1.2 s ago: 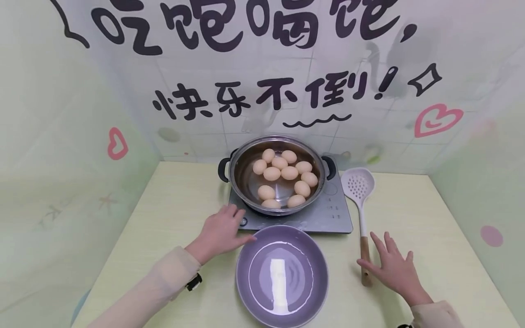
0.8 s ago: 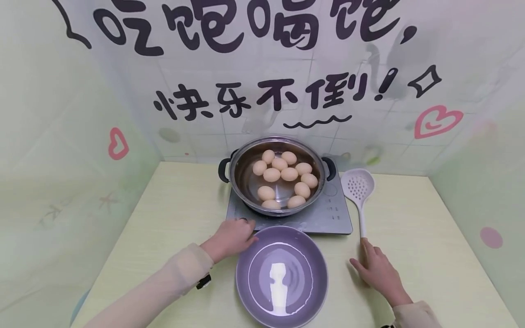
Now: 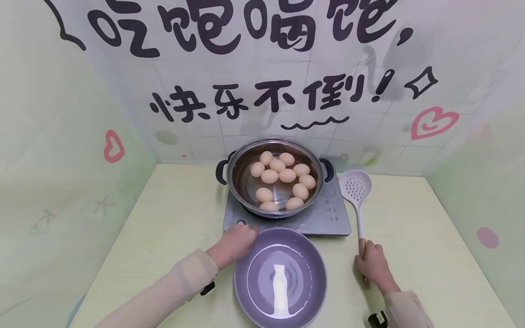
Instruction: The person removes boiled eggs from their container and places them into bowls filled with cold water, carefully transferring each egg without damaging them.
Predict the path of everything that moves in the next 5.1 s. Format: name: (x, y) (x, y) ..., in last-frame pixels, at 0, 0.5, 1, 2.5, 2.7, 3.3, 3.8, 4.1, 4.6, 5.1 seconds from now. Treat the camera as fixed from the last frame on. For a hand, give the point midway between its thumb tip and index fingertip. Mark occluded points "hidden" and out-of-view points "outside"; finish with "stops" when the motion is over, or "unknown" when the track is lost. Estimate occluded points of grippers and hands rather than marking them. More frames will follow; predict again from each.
white slotted spoon with wooden handle: (361, 223) (361, 223) (365, 220) (370, 194) (358, 193) (327, 198) (323, 202) stops
brown egg: (269, 208) (269, 208) (269, 208) (269, 208) (269, 208) (269, 208) (269, 208) (269, 206) (269, 204) (264, 193)
right hand: (354, 253) (355, 246) (364, 241) (386, 209) (373, 207) (338, 206) (332, 207) (330, 210) (333, 211) (327, 212)

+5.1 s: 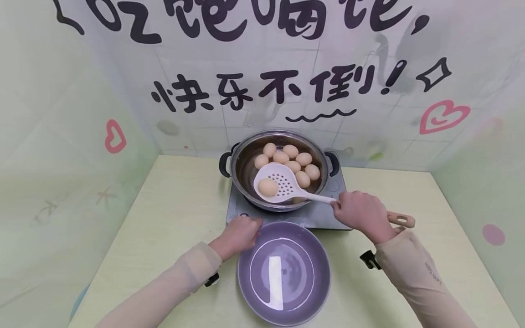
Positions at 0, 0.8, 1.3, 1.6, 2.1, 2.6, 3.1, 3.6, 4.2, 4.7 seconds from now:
white slotted spoon with wooden handle: (326, 200) (357, 217) (367, 248) (360, 260) (353, 274) (349, 274) (349, 267) (354, 260) (358, 228) (346, 188)
brown egg: (267, 188) (289, 200) (295, 229) (292, 242) (286, 266) (286, 282) (283, 299) stops
right hand: (333, 208) (369, 231) (378, 263) (373, 278) (363, 288) (355, 285) (353, 276) (362, 267) (369, 243) (357, 204)

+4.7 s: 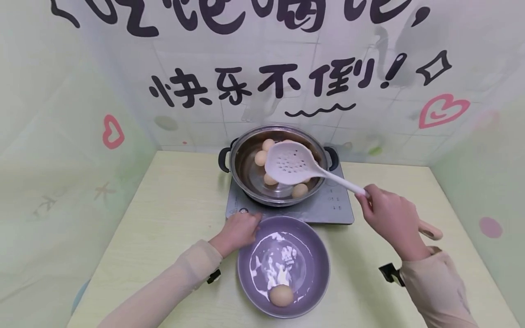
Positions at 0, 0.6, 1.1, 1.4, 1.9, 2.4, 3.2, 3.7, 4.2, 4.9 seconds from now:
white slotted spoon with wooden handle: (345, 183) (332, 170) (324, 176) (321, 184) (319, 192) (319, 193) (325, 196) (341, 206) (353, 240) (350, 261)
brown egg: (271, 178) (271, 178) (269, 183) (265, 191) (265, 191) (268, 189) (276, 185) (290, 194) (296, 229) (293, 252)
right hand: (357, 198) (338, 178) (330, 186) (327, 193) (326, 199) (327, 202) (333, 207) (353, 219) (366, 253) (360, 274)

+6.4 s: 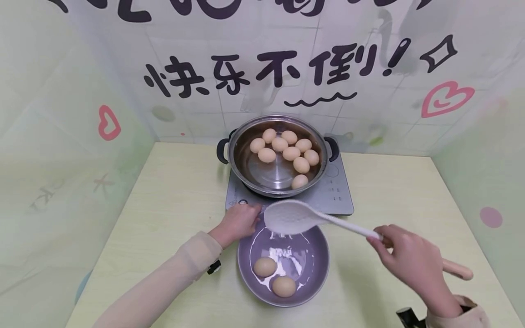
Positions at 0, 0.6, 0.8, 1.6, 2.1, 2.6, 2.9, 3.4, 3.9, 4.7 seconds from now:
white slotted spoon with wooden handle: (356, 228) (353, 169) (349, 169) (338, 182) (328, 182) (325, 184) (324, 185) (334, 187) (356, 218) (344, 249)
brown egg: (299, 182) (299, 182) (299, 182) (281, 186) (269, 183) (266, 181) (264, 177) (270, 174) (282, 207) (277, 256)
right hand: (363, 237) (360, 174) (356, 174) (343, 187) (334, 190) (333, 193) (332, 195) (346, 201) (369, 232) (351, 259)

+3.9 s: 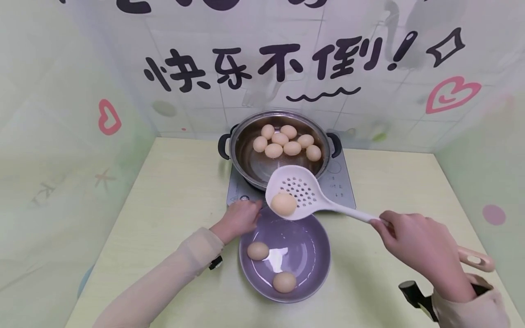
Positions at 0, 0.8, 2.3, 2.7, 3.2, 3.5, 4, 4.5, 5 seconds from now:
white slotted spoon with wooden handle: (360, 215) (347, 247) (356, 196) (353, 163) (348, 166) (345, 173) (339, 179) (331, 181) (328, 183)
brown egg: (284, 204) (278, 253) (265, 271) stops
brown egg: (303, 164) (303, 164) (303, 164) (303, 164) (303, 164) (303, 164) (284, 183) (273, 179) (270, 176)
right hand: (373, 230) (354, 257) (363, 205) (360, 171) (355, 172) (351, 177) (344, 186) (339, 192) (336, 193)

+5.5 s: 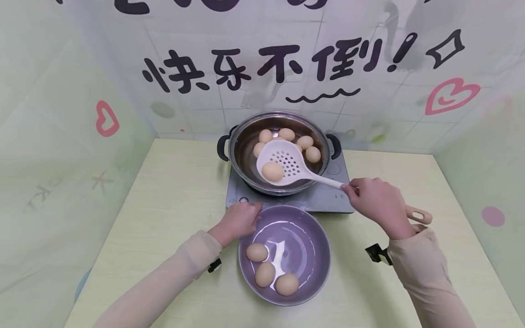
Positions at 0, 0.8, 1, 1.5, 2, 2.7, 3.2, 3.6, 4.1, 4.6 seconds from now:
white slotted spoon with wooden handle: (333, 183) (355, 229) (354, 240) (351, 247) (349, 248) (351, 239) (361, 223) (363, 173) (343, 158) (337, 163)
brown egg: (273, 171) (284, 225) (284, 239) (286, 252) (289, 263) (293, 254) stops
right hand: (341, 194) (365, 240) (360, 249) (357, 255) (356, 255) (357, 246) (367, 232) (372, 188) (350, 170) (341, 173)

